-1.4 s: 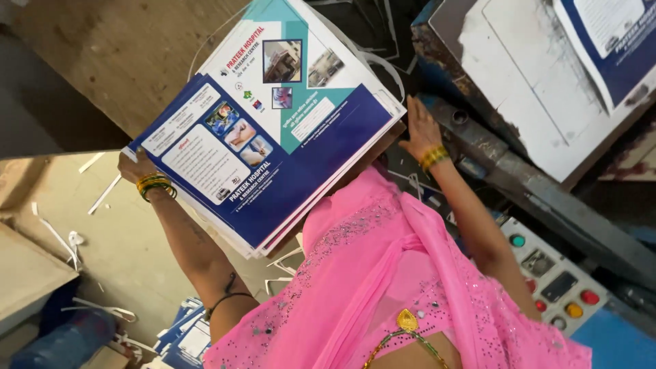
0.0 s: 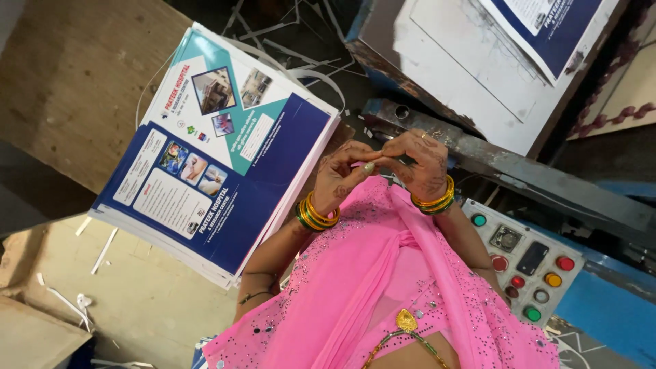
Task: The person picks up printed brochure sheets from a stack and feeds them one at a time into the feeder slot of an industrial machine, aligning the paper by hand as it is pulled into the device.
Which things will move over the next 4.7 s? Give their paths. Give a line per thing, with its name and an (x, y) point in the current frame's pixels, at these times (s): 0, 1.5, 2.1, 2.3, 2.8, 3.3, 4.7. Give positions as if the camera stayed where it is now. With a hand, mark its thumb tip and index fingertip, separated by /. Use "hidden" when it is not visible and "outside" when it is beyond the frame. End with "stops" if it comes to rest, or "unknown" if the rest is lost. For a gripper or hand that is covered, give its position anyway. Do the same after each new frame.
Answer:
blue and teal brochure sheet: (554, 23) hidden outside outside (252, 85) (224, 151) (205, 147)
left hand: (371, 168)/(377, 157) (414, 164)/(423, 158) outside outside (85, 120)/(84, 120) (111, 202)/(98, 204) (353, 177)/(352, 168)
right hand: (375, 160)/(389, 152) (428, 160)/(442, 154) (453, 158)/(468, 161) (461, 157)/(473, 162) (410, 149)/(426, 148) (355, 163)/(370, 160) (360, 172)/(368, 166)

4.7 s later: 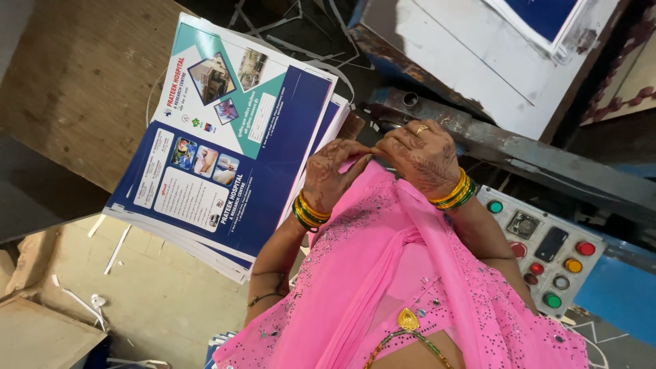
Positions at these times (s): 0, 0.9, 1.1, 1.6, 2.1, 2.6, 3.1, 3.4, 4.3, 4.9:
left hand: (368, 158)/(367, 149) (375, 162)/(371, 156) (374, 166)/(373, 156) (379, 163)/(382, 153) (375, 159)/(387, 150) (376, 169)/(385, 159) (357, 174)/(357, 158) (359, 169)/(360, 156) (362, 173)/(366, 166) (367, 172)/(371, 161)
right hand: (376, 152)/(384, 145) (382, 159)/(391, 149) (383, 162)/(390, 153) (389, 162)/(392, 160) (390, 161)/(395, 160) (385, 156)/(391, 158) (366, 168)/(371, 165) (371, 168)/(377, 166) (376, 169)/(379, 169) (380, 172)/(385, 169)

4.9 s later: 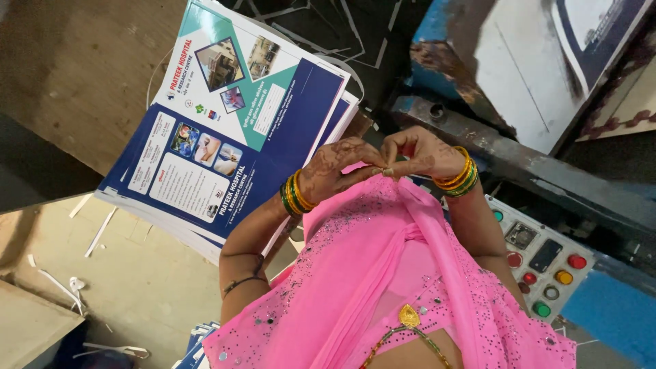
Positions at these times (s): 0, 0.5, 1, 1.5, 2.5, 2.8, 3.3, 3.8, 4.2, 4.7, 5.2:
blue and teal brochure sheets: (594, 31) hidden hidden hidden outside outside outside (224, 86) (263, 88) (243, 92) (243, 92)
white cardboard offcut: hidden hidden hidden hidden hidden hidden hidden (614, 95) outside (612, 250) outside
left hand: (376, 174)/(381, 164) (379, 181)/(389, 169) (389, 182)/(385, 165) (403, 161)/(402, 140) outside outside outside outside outside outside outside
right hand: (388, 175)/(392, 173) (396, 179)/(400, 177) (399, 185)/(407, 181) (410, 174)/(413, 170) (473, 175)/(474, 167) (458, 168)/(457, 163) (446, 164)/(444, 157) (557, 65)/(592, 57) outside outside (639, 350)/(638, 346)

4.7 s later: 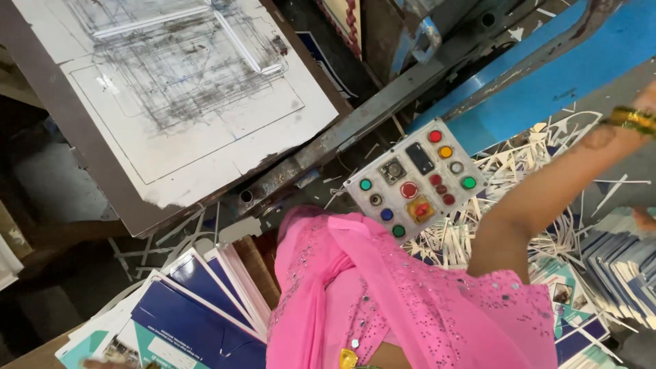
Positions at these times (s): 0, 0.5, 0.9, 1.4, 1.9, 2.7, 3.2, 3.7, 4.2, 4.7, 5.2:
white cardboard offcut: (432, 175) (546, 281) (546, 281) hidden hidden hidden hidden hidden hidden hidden hidden
left hand: (93, 335)/(60, 357) (126, 282)/(114, 276) (232, 261)/(231, 250) (241, 254)/(237, 246) (251, 259)/(245, 255) (257, 261)/(254, 254) (261, 273)/(255, 263) (266, 275)/(261, 266) (277, 275)/(270, 269) (278, 284)/(264, 274) (274, 284)/(263, 276)
right hand: (546, 59)/(552, 55) (575, 141)/(573, 138) (287, 196)/(283, 189) (251, 244)/(255, 232) (246, 254)/(247, 246) (259, 255)/(262, 243) (277, 265)/(278, 253) (283, 267)/(284, 255) (281, 276)/(272, 274) (289, 273)/(287, 261) (285, 275)/(284, 265)

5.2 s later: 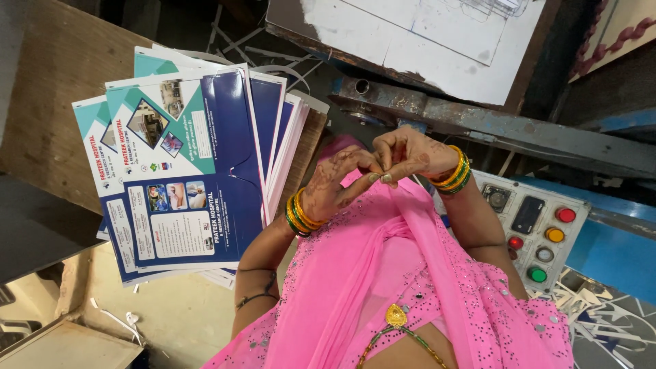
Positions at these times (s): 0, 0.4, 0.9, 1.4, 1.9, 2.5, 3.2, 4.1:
left hand: (375, 179)/(376, 165) (372, 180)/(377, 167) (370, 183)/(376, 171) (365, 181)/(367, 169) (364, 178)/(360, 167) (366, 184)/(360, 179) (360, 180)/(358, 174) (370, 156)/(360, 149)
right hand: (386, 179)/(392, 169) (384, 178)/(391, 169) (383, 180)/(389, 171) (379, 178)/(385, 169) (368, 172)/(374, 164) (364, 173)/(373, 168) (360, 169)/(372, 165) (374, 147)/(369, 144)

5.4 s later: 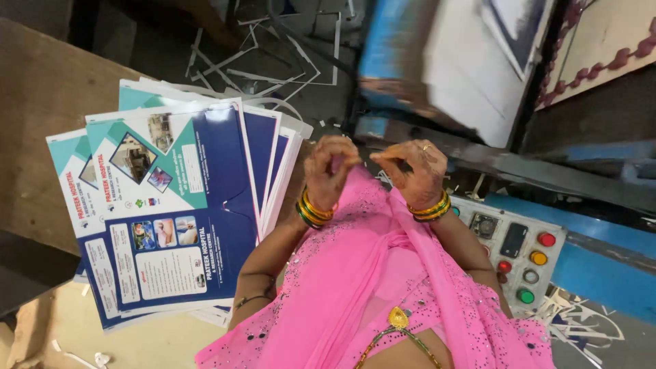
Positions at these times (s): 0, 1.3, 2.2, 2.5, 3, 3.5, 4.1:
blue and teal brochure sheets: (174, 210) (174, 210) (90, 287) hidden hidden hidden hidden
blue and teal brochure sheet: (512, 26) (271, 102) (196, 227) (195, 219) (184, 202) (173, 191) (154, 204)
stack of brochure sheets: (193, 213) (193, 213) (198, 231) (198, 219) (176, 209) (174, 198) (160, 209)
left hand: (359, 154)/(352, 151) (131, 139)/(129, 142) (118, 294)/(103, 296) (101, 202)/(107, 203) (143, 156)/(130, 142) (144, 147)/(122, 142) (56, 261)/(37, 286)
right hand: (373, 157)/(386, 156) (363, 174)/(365, 168) (299, 181)/(299, 149) (286, 193)/(295, 158) (269, 195)/(276, 175) (268, 235)/(261, 228) (285, 162)/(269, 126)

